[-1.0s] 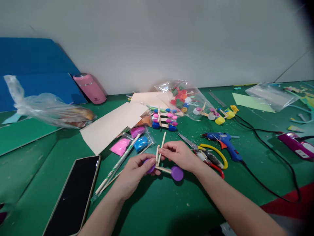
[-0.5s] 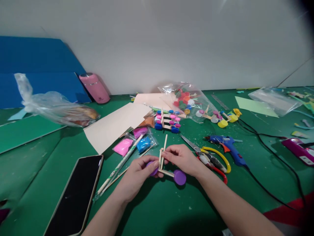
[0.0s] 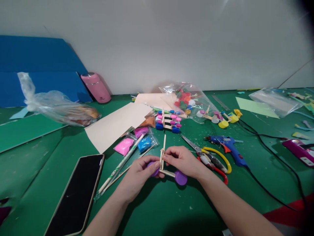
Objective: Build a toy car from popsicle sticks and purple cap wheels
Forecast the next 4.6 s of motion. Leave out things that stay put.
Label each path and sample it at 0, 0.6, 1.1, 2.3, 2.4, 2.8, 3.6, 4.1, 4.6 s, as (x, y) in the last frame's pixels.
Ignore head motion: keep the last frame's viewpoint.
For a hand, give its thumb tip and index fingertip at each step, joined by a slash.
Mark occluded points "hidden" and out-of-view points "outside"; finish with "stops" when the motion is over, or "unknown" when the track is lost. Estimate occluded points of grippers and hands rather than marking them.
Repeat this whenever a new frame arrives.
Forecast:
popsicle stick chassis with purple cap wheels: (167, 173) (167, 172) (167, 172) (162, 156) stops
thin wooden stick: (163, 151) (163, 152) (163, 152) (178, 151) (177, 156) (168, 165) (164, 169) (121, 176) (157, 172)
left hand: (161, 163)/(165, 162) (161, 163)/(164, 162) (161, 163)/(164, 161) (154, 165)/(156, 152) (150, 173)/(149, 156) (170, 176)/(174, 168) (166, 175)/(169, 187) (125, 188)/(131, 192) (156, 181)/(162, 186)
right hand: (163, 156)/(165, 163) (163, 158)/(164, 163) (163, 157)/(166, 164) (179, 159)/(179, 164) (177, 164)/(178, 170) (169, 180)/(168, 186) (170, 178)/(166, 183) (149, 205)/(144, 180) (203, 209)/(203, 186)

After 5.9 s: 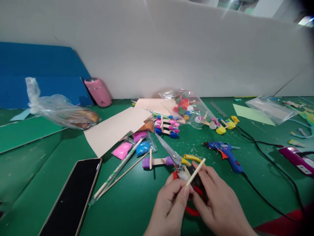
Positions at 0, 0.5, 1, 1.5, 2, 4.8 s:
thin wooden stick: (193, 176) (163, 162) (159, 147) (154, 150) (164, 153) (173, 156)
scissors with red and yellow handles: (183, 170) (163, 162) (161, 151) (159, 155) (165, 157) (171, 156)
left hand: (190, 186)/(198, 197) (160, 177)/(165, 182) (158, 162)/(165, 168) (155, 166)/(160, 171) (163, 169)/(169, 176) (173, 168)/(178, 174)
right hand: (195, 191)/(191, 168) (184, 180)/(176, 160) (244, 215)/(238, 205) (206, 178)/(210, 160) (200, 170)/(183, 159) (218, 189)/(215, 172)

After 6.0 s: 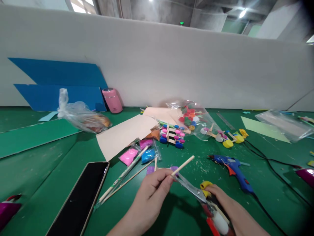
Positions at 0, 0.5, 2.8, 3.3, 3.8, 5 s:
thin wooden stick: (180, 168) (182, 174) stops
scissors with red and yellow handles: (211, 208) (207, 210) hidden (202, 212) (201, 217) hidden
left hand: (174, 176)/(179, 184) (173, 183)/(180, 193) (179, 184)/(182, 188) (177, 181)/(180, 184) (177, 181)/(179, 190) (175, 182)/(178, 188)
right hand: outside/(202, 188) outside/(196, 187) unknown

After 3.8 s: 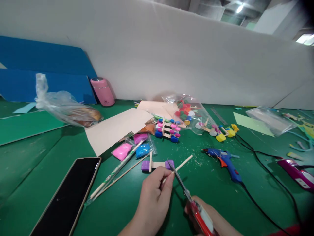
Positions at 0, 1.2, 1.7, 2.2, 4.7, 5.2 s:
thin wooden stick: (177, 169) (176, 167) (176, 168) (177, 168) hidden (181, 179)

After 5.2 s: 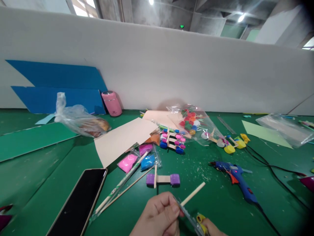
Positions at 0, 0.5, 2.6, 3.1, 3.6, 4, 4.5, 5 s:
thin wooden stick: (187, 199) (185, 195) (184, 199) (186, 200) (188, 201) (175, 184) (187, 203) (177, 213)
scissors with red and yellow handles: hidden (203, 234) outside outside outside (220, 221) (209, 190) (210, 189)
left hand: (180, 205)/(179, 219) (178, 198)/(175, 214) (177, 207)/(178, 228) (183, 208)/(182, 229) (182, 209)/(183, 232) (169, 192)/(173, 210) (179, 208)/(181, 225) (165, 219)/(172, 225)

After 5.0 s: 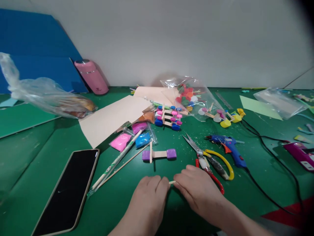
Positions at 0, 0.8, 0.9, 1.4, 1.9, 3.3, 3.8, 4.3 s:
thin wooden stick: (172, 182) (171, 184) (171, 184) (173, 192) (168, 180) (165, 173) (168, 174) (168, 176)
short wooden stick piece: hidden hidden hidden hidden (187, 169) (176, 172) stops
left hand: (161, 188)/(168, 192) (161, 189)/(166, 196) (161, 189)/(166, 195) (170, 196)/(170, 209) (170, 179)/(178, 186) (168, 173)/(170, 175) (168, 173)/(171, 176) (168, 174)/(173, 180)
right hand: (176, 183)/(179, 191) (174, 185)/(177, 195) (174, 184)/(177, 194) (177, 193)/(181, 204) (187, 170)/(178, 172) (179, 173)/(175, 167) (213, 174)/(215, 157) unknown

